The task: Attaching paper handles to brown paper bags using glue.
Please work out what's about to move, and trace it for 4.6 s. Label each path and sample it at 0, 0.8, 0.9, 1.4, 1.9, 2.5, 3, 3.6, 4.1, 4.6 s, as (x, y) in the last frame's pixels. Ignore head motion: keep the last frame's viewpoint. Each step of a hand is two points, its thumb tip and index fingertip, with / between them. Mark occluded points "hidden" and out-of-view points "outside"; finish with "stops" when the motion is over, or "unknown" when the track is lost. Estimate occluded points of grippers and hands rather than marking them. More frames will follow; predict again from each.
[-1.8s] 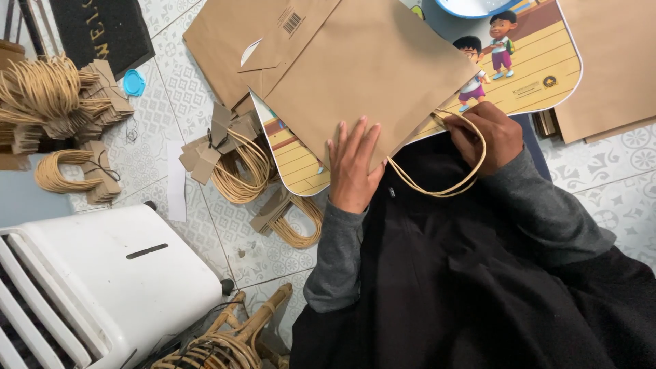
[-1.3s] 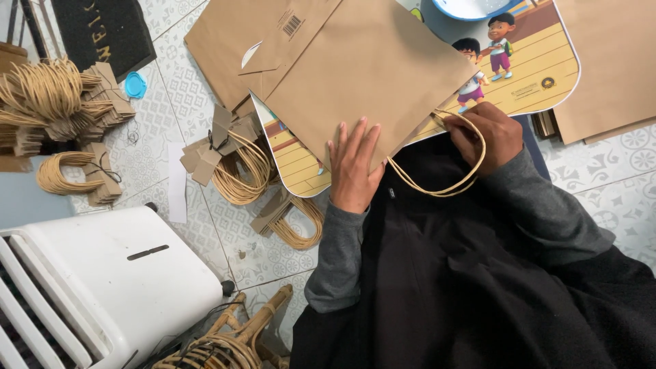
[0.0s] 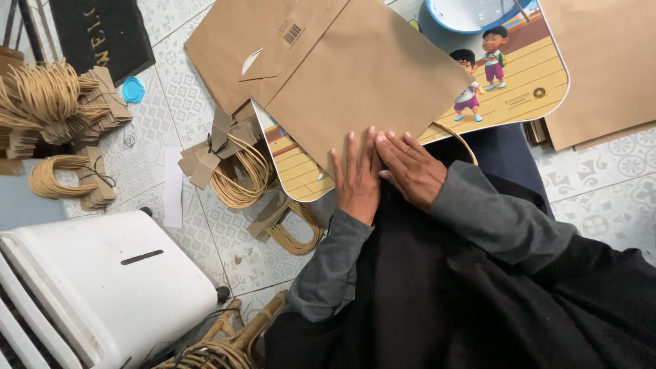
brown paper bag with handles: (359, 82) (318, 108) (276, 119) (322, 144) (324, 129) (320, 135) (323, 138) (323, 144) (226, 30) (258, 34)
left hand: (377, 167)/(381, 137) (325, 165)/(321, 141) (304, 151)/(251, 182) (411, 172)/(392, 142) (408, 97)/(393, 65) (428, 167)/(401, 135) (421, 94)/(395, 65) (259, 244)/(248, 226) (178, 105)/(172, 92) (322, 137)/(317, 141)
right hand: (380, 175)/(378, 140) (414, 130)/(388, 110) (404, 130)/(392, 108) (397, 172)/(393, 173) (397, 174)/(399, 173) (398, 180)/(400, 180) (392, 177)/(393, 174) (412, 165)/(403, 152) outside (358, 44)/(362, 45)

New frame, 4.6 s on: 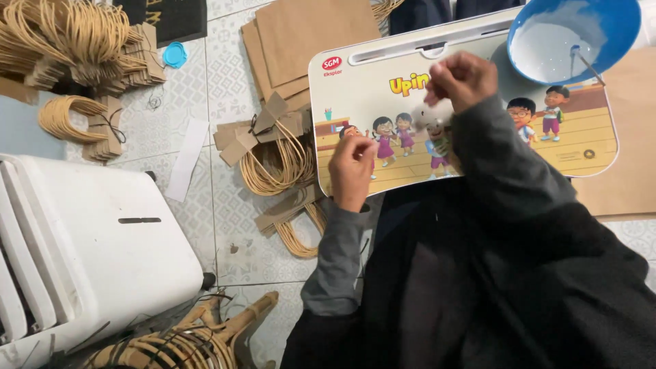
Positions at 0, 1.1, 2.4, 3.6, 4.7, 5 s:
brown paper bag without handles: (630, 154) outside (366, 174) (345, 157) (374, 147) (365, 154)
twisted paper handle with strip: hidden hidden hidden (300, 239) (358, 205) (379, 182)
twisted paper handle with strip: hidden hidden hidden hidden (358, 205) (379, 182)
left hand: (377, 147)/(372, 149) (619, 219)/(582, 194) (431, 263)/(435, 251) (286, 252)/(282, 253) (326, 208)/(318, 202) (416, 203)/(397, 182)
right hand: (433, 69)/(435, 72) outside (532, 122)/(542, 109) (361, 278)/(344, 266) (428, 248)/(420, 232) (581, 156)/(598, 131)

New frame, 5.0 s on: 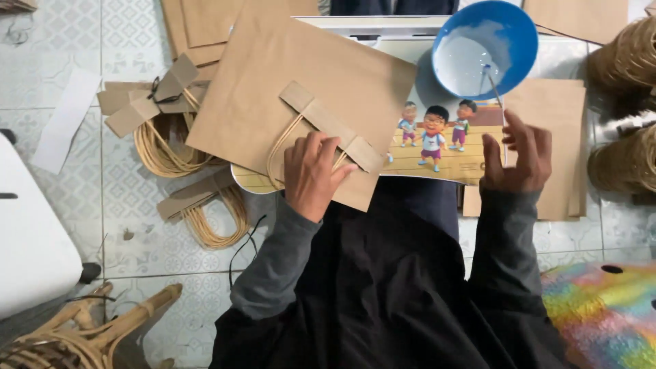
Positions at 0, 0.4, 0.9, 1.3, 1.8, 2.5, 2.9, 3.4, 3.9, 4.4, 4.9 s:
twisted paper handle with strip: (316, 138) (318, 145) (337, 138) (336, 133) (330, 134) stops
twisted paper handle with strip: (316, 138) (318, 145) (335, 136) (334, 131) hidden hidden hidden hidden hidden hidden hidden
thin glue brush: (494, 88) (490, 86) (501, 82) (505, 84) (359, 167) (342, 179) (382, 130) (392, 128) (361, 162) (342, 187) (391, 129)
left hand: (349, 168)/(336, 140) (335, 174)/(338, 157) (332, 161)/(338, 158) (347, 191)/(322, 160) (319, 192)/(306, 172) stops
right hand: (487, 141)/(505, 119) (502, 101)/(506, 87) (520, 90)/(522, 83) (532, 107)/(535, 98) (379, 180)/(378, 172) (360, 191)/(358, 183) (401, 144)/(392, 141) (411, 141)/(407, 137) (385, 173)/(379, 166) (358, 202)/(350, 204) (408, 150)/(399, 147)

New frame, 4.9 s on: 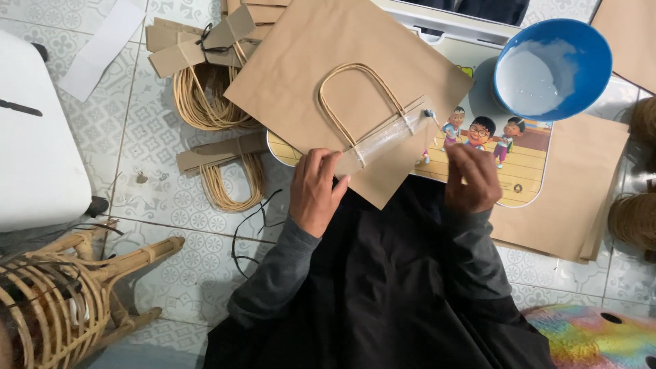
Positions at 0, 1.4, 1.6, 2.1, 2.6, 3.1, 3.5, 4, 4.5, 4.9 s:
thin glue brush: (439, 125) (417, 138) (400, 154) (393, 151) (378, 156) (376, 173) (382, 175) (385, 177) (385, 174) (385, 171)
left hand: (348, 176)/(341, 155) (350, 177)/(342, 155) (352, 179)/(340, 153) (348, 176)/(338, 156) (347, 175)/(337, 156) (354, 174)/(343, 157) (352, 178)/(345, 160) (340, 172)/(345, 164) (341, 169)/(340, 173) (341, 181)/(347, 170)
right hand: (456, 150)/(448, 146) (440, 153)/(436, 153) (421, 173)/(416, 171) (421, 164)/(423, 157) (405, 165)/(406, 160) (390, 202)/(382, 192) (392, 200)/(386, 194) (391, 203)/(386, 198) (395, 200)/(386, 195) (393, 195)/(390, 191)

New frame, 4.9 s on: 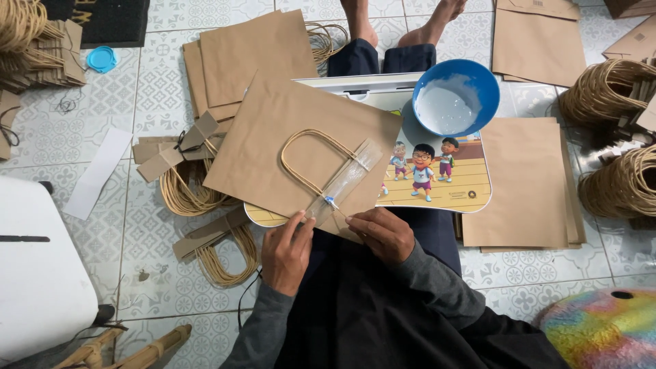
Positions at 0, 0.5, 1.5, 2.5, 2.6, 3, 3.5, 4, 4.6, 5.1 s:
thin glue brush: (338, 208) (338, 214) (348, 212) (348, 210) (341, 218) (345, 214) (338, 223) (344, 215) (347, 212) (337, 228)
left hand: (311, 229)/(313, 218) (313, 233)/(314, 217) (311, 235)/(315, 218) (308, 240)/(310, 219) (308, 240)/(310, 219) (308, 240)/(310, 219) (309, 240)/(309, 219) (309, 241)/(310, 220) (307, 242)/(309, 222) (316, 235)/(318, 216)
right hand: (351, 226)/(348, 223) (352, 226)/(351, 219) (363, 227)/(359, 219) (360, 226)/(356, 219) (356, 233)/(349, 227) (358, 227)/(355, 220) (355, 235)/(348, 230) (358, 230)/(353, 223) (362, 227)/(356, 219) (356, 239)/(349, 235)

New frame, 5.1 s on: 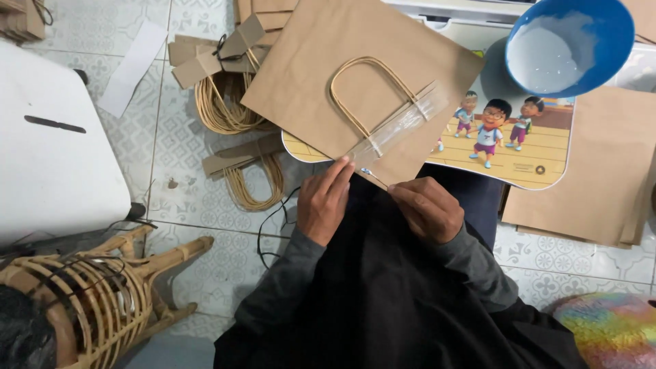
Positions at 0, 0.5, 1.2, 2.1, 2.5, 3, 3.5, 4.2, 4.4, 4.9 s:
twisted paper handle with strip: (387, 113) (386, 114) (385, 113) (384, 113) (384, 115) (382, 116) (382, 117) (372, 111) (368, 119) (432, 174)
thin glue brush: (377, 178) (421, 140) (397, 147) (374, 169) (418, 136) (446, 108) (568, 63) (544, 78) stops
left hand: (350, 181)/(356, 162) (348, 181)/(355, 163) (348, 182)/(351, 161) (348, 184)/(350, 162) (348, 183)/(350, 161) (347, 183)/(349, 161) (344, 183)/(340, 154) (343, 155)/(335, 129) (331, 157)/(324, 133) (354, 200)/(346, 152)
right hand: (396, 195)/(390, 189) (440, 154)/(434, 151) (408, 167)/(402, 164) (395, 184)/(390, 178) (428, 154)/(422, 152) (465, 126)/(457, 121) (590, 78)/(591, 68) (541, 109)/(545, 93) (510, 107)/(511, 94) (463, 141)/(460, 132)

